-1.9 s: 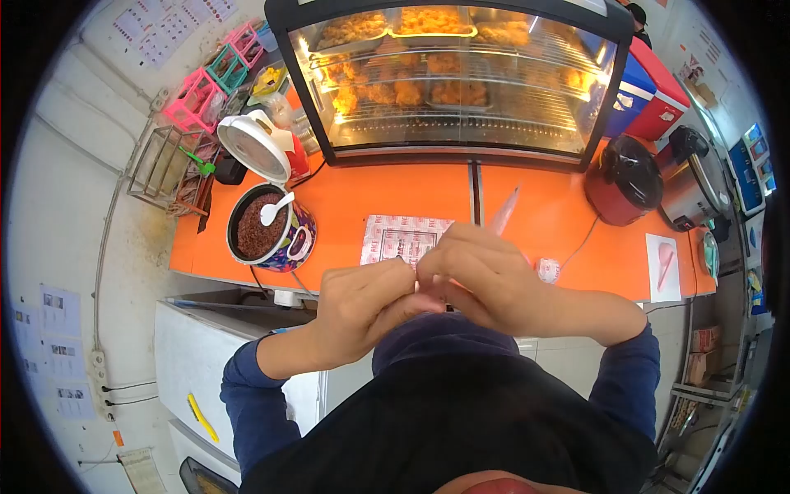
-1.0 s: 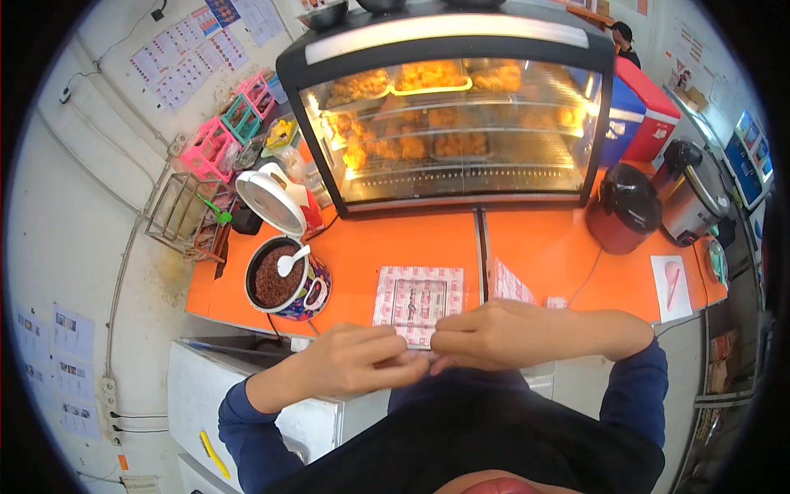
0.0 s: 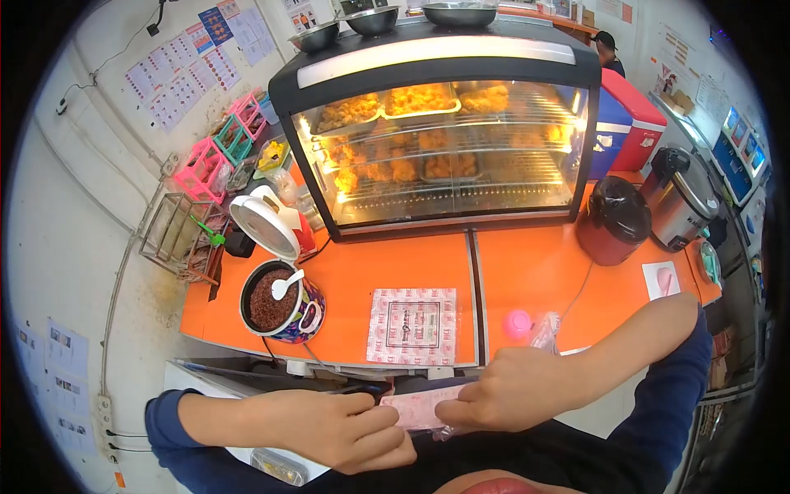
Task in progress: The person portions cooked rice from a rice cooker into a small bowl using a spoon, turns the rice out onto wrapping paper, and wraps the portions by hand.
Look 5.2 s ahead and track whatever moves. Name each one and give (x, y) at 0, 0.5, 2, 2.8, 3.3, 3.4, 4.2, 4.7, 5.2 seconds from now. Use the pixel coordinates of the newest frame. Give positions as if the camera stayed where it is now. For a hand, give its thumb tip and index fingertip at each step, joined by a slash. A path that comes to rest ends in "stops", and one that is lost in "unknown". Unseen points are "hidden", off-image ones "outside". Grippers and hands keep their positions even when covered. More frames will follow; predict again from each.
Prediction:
stack of pink printed wrapping papers: (438, 403) (492, 306) (435, 303) (423, 327) (412, 343) (415, 345) (397, 342) (417, 351) (428, 300)
clear plastic packaging bag: (444, 408) (496, 312) (448, 325) (426, 349) (412, 346) (416, 349) (402, 371) (416, 363) (429, 303)
left hand: (380, 436)/(382, 436) (311, 311)/(302, 311) (440, 313)/(440, 311) (390, 368)/(388, 369) (377, 378)/(375, 342) (388, 389)/(376, 350) (327, 328)/(345, 341) (401, 303)/(408, 312) (356, 332)/(374, 319)
right hand: (464, 426)/(462, 409) (508, 304)/(504, 289) (455, 303)/(443, 259) (468, 362)/(435, 354) (472, 308)/(468, 279) (472, 312)/(470, 282) (461, 331)/(449, 322) (422, 350)/(402, 330) (466, 271)/(465, 269)

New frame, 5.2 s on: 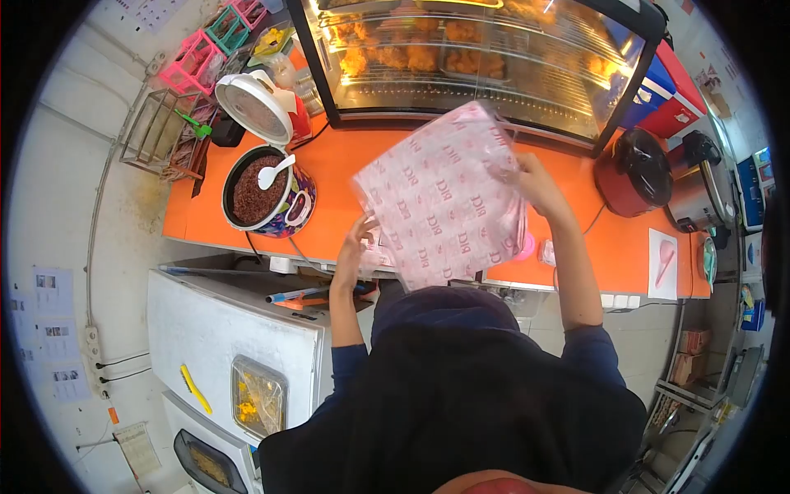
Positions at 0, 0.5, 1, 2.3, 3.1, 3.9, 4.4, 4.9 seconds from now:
stack of pink printed wrapping papers: (441, 200) (419, 246) (421, 250) hidden hidden hidden hidden hidden
clear plastic packaging bag: (441, 204) (357, 236) (206, 347) outside outside outside outside outside
left hand: (351, 228)/(373, 214) (290, 243)/(299, 247) (184, 413)/(184, 412) outside outside outside outside/(554, 489) outside
right hand: (490, 174)/(488, 172) (462, 213)/(457, 211) (456, 197)/(438, 196) outside outside outside outside outside

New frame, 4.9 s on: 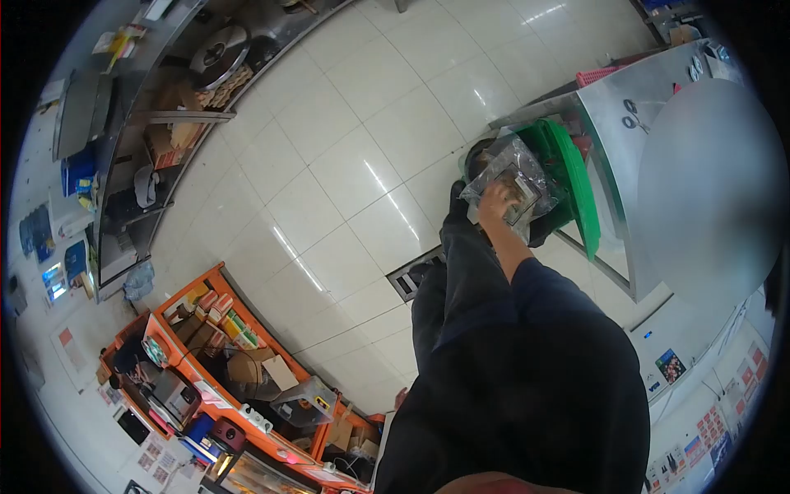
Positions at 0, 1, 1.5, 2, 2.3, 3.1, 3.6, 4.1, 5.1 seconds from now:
small pink bowl: (291, 457) (291, 457) (291, 457) (292, 457) (295, 453) outside outside outside outside
left hand: (398, 386)/(403, 381) (373, 424)/(372, 419) (401, 421)/(403, 417) (358, 474)/(360, 471) (322, 482)/(322, 481) outside outside outside outside
right hand: (487, 199)/(494, 182) (337, 290)/(339, 283) (279, 426)/(277, 423) (298, 461)/(292, 466) (300, 462)/(294, 460) outside outside stops

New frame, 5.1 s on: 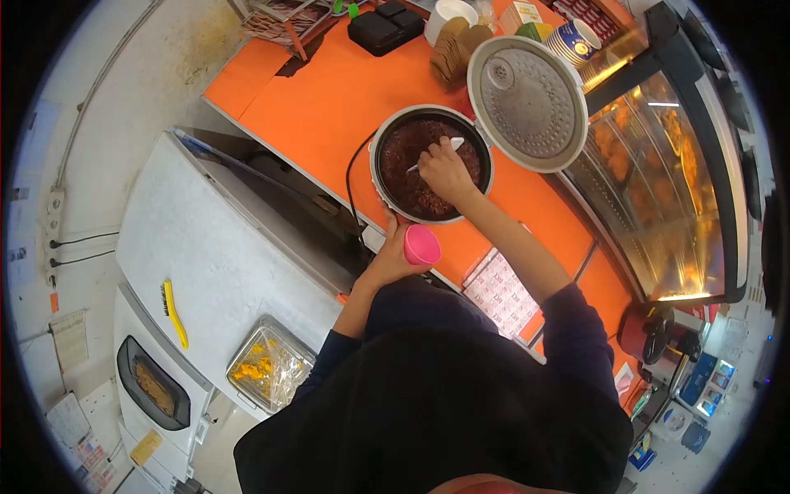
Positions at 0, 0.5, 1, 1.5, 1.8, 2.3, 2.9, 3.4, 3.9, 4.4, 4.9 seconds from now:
small pink bowl: (421, 246) (414, 146) (419, 168) (427, 179) (431, 183) (437, 163) (428, 151) (445, 168) hidden hidden hidden
white rice spoon: (434, 156) (481, 169) (451, 207) (449, 204) (448, 202) (454, 172) (490, 179) (511, 231) (573, 330) (584, 401) (586, 407)
left hand: (430, 266)/(419, 220) (402, 157)/(432, 126) (399, 178)/(438, 156) (408, 192)/(438, 166) (411, 193)/(442, 171) (440, 185)/(433, 146) (436, 178)/(424, 131) (445, 193)/(450, 152) unknown
right hand: (428, 164)/(431, 161) (501, 167)/(498, 166) (461, 188)/(458, 185) (467, 190)/(467, 189) (468, 189)/(468, 188) (435, 202)/(440, 195) (501, 209)/(497, 199) (512, 266)/(505, 256) (565, 355)/(563, 342) (580, 417)/(572, 411) (581, 422)/(576, 417)

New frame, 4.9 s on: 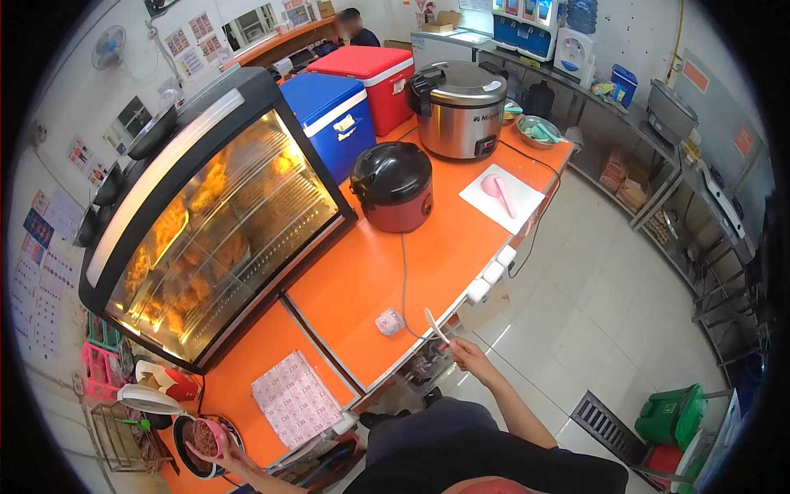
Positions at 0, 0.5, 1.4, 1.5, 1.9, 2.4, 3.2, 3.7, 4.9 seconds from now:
small pink bowl: hidden (218, 436) (225, 440) (227, 441) (229, 433) (225, 409) (193, 455) (162, 477) (179, 463)
white rice spoon: (438, 329) (429, 331) (408, 342) (406, 343) (417, 336) (438, 320) (361, 341) (252, 410) (164, 447)

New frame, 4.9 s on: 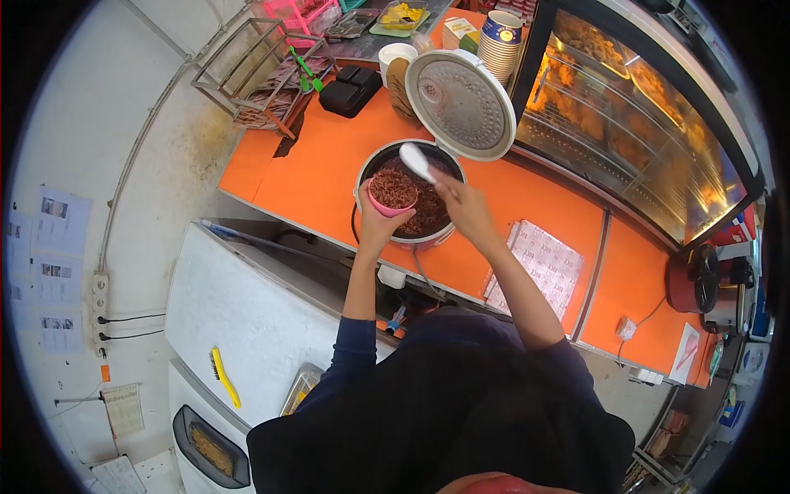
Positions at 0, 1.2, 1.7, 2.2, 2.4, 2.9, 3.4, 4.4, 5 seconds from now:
small pink bowl: (393, 193) (398, 193) (399, 193) (405, 192) (402, 192) (406, 183) (400, 185) (559, 279) (599, 291)
white rice spoon: (421, 165) (410, 169) (409, 192) (422, 183) (415, 193) (428, 175) (476, 186) (642, 301) (642, 301)
left hand: (413, 211)/(377, 178) (411, 213)/(389, 175) (419, 213)/(392, 172) (420, 216)/(402, 167) (408, 211)/(403, 167) (424, 209)/(400, 156) (421, 204)/(392, 168) (513, 311)/(529, 278) (499, 309)/(515, 296)
right hand: (438, 189)/(430, 170) (432, 194)/(423, 175) (429, 202)/(424, 200) (440, 193)/(429, 184) (441, 209)/(428, 196) (435, 200)/(425, 189) (480, 217)/(479, 196) (572, 270)/(567, 264) (594, 287)/(609, 283)

